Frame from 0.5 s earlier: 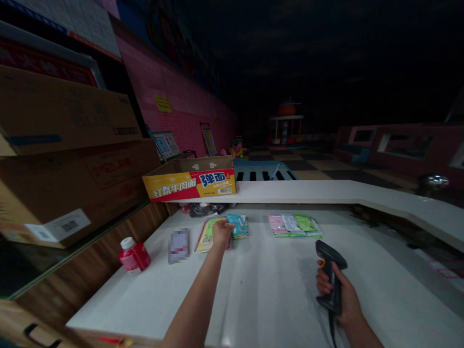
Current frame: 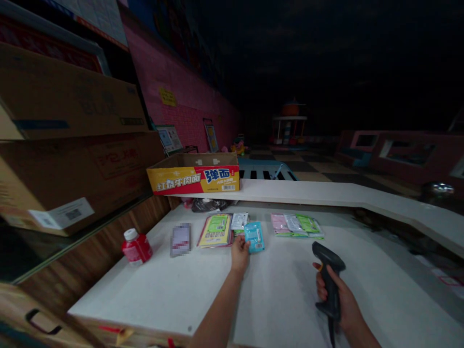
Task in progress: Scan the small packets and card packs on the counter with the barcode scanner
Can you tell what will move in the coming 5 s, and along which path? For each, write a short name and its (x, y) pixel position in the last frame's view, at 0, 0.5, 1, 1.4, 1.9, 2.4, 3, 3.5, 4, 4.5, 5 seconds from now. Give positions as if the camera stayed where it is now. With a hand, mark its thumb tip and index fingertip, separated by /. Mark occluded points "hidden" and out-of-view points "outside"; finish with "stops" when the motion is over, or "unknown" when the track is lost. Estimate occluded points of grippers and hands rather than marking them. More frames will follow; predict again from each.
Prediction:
black barcode scanner: (328, 274) (301, 279) (307, 280) (330, 272) stops
small blue packet: (254, 237) (253, 237) (253, 237) (253, 236) (275, 228) (302, 216) (308, 219) stops
left hand: (252, 240)/(248, 242) (251, 239)/(248, 242) (251, 240)/(247, 241) (252, 239)/(248, 240) (273, 229)/(269, 232) (300, 219)/(300, 218) (307, 222)/(302, 219) (306, 223)/(300, 220) (245, 218)/(241, 216) (244, 222)/(234, 219) (249, 223)/(238, 216)
right hand: (324, 266)/(316, 267) (290, 279)/(293, 285) (296, 276)/(295, 279) (328, 264)/(319, 265) (333, 260)/(324, 261) (333, 258)/(326, 261) (333, 257)/(326, 261) (332, 258)/(326, 261) (331, 263)/(326, 264) stops

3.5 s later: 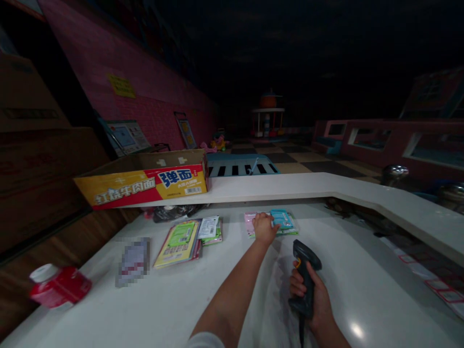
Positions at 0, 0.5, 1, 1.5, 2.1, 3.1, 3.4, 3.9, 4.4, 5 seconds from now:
black barcode scanner: (305, 274) (306, 276) (305, 275) (305, 275) (305, 275) (264, 306) (266, 303) (282, 286) (297, 275) (296, 273)
small white packet: (209, 227) (209, 227) (211, 227) (213, 226) (226, 237) (231, 254) (230, 254) (228, 253) (232, 241) (251, 221)
left hand: (279, 223)/(274, 220) (213, 227)/(210, 224) (214, 230)/(203, 228) (218, 231)/(207, 225) (228, 239)/(223, 238) (226, 251)/(226, 248) (225, 251)/(226, 247) (226, 249)/(224, 248) (230, 240)/(227, 244) (248, 221)/(244, 223)
right hand: (304, 263)/(298, 267) (303, 269)/(299, 270) (303, 269)/(298, 269) (302, 267)/(298, 270) (302, 267)/(297, 269) (249, 315)/(257, 317) (251, 312)/(258, 315) (275, 280)/(272, 282) (298, 266)/(294, 274) (296, 263)/(292, 270)

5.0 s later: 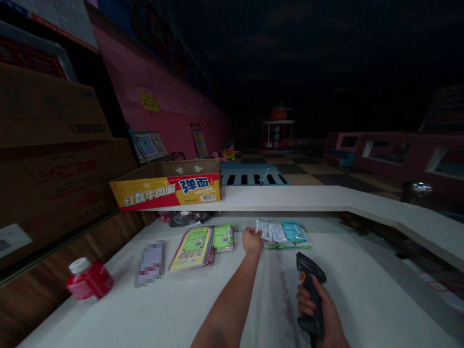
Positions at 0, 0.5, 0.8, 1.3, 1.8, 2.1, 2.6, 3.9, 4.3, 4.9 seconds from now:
black barcode scanner: (311, 287) (312, 289) (313, 292) (314, 292) (312, 292) (306, 296) (277, 305) (314, 290) stops
small green packet: (195, 240) (195, 240) (195, 240) (193, 243) (229, 246) (229, 251) (228, 252) (250, 244) (265, 227) (263, 230)
left hand: (261, 230)/(257, 232) (249, 234)/(249, 233) (212, 236)/(211, 233) (199, 247)/(185, 243) (228, 246)/(226, 247) (228, 252)/(228, 253) (228, 252)/(229, 252) (245, 243)/(245, 246) (260, 226)/(262, 231) (247, 232)/(246, 226)
right hand: (311, 277)/(306, 284) (311, 279)/(306, 284) (311, 283)/(307, 286) (311, 284)/(309, 288) (310, 284)/(305, 286) (301, 285)/(294, 289) (264, 304)/(268, 307) (314, 278)/(305, 282) stops

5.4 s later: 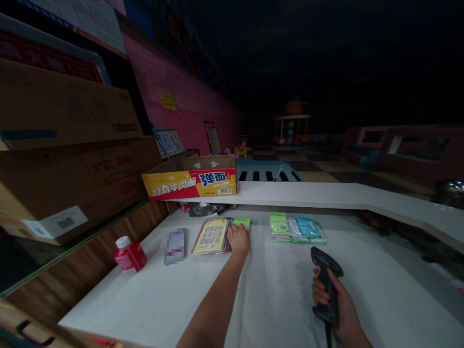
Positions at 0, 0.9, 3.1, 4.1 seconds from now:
small green packet: (242, 225) (250, 240) (289, 221) (294, 225)
left hand: (246, 231)/(242, 229) (245, 244)/(244, 245) (286, 221)/(285, 220) (294, 231)/(292, 224)

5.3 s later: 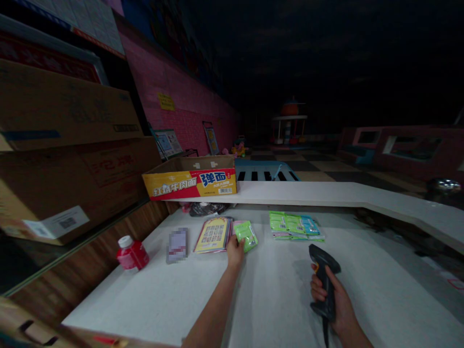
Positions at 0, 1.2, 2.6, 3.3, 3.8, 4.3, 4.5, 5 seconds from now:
black barcode scanner: (325, 276) (299, 285) (341, 275) (340, 275) (339, 278) (339, 280) stops
small green packet: (246, 235) (248, 239) (302, 217) (305, 220) (304, 224) stops
small pink packet: (237, 225) (237, 225) (237, 225) (237, 225) (237, 225) (241, 228) (238, 230) (251, 239)
left hand: (246, 236)/(244, 238) (245, 244)/(245, 244) (296, 219)/(296, 213) (306, 227)/(303, 224) (255, 233)/(251, 225) (244, 234)/(243, 230) (247, 237)/(241, 228) (245, 241)/(244, 242)
right hand: (323, 267)/(315, 269) (289, 279)/(289, 284) (342, 268)/(333, 270) (342, 267)/(332, 267) (340, 271)/(330, 270) (339, 272)/(330, 270) (338, 272)/(329, 270) (334, 272)/(325, 271)

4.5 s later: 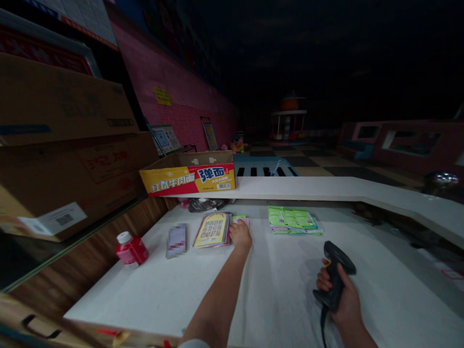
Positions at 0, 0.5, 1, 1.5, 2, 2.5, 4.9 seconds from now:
black barcode scanner: (336, 272) (333, 273) (289, 281) (290, 281) (327, 273) (329, 270) (289, 278)
small pink packet: (236, 225) (249, 234) (247, 233) (247, 233) (247, 233) (274, 215) (277, 216)
small green packet: (243, 218) (243, 218) (243, 218) (243, 218) (243, 218) (243, 218) (245, 232)
left hand: (246, 232)/(240, 223) (243, 236)/(243, 237) (241, 236)/(240, 237) (241, 236)/(240, 237) (242, 234)/(240, 237) (269, 216)/(267, 218) (240, 233)/(239, 234)
right hand: (335, 264)/(326, 263) (330, 264)/(322, 264) (280, 275)/(282, 280) (279, 276)/(282, 284) (324, 263)/(315, 265) (328, 260)/(321, 262) (279, 273)/(280, 279)

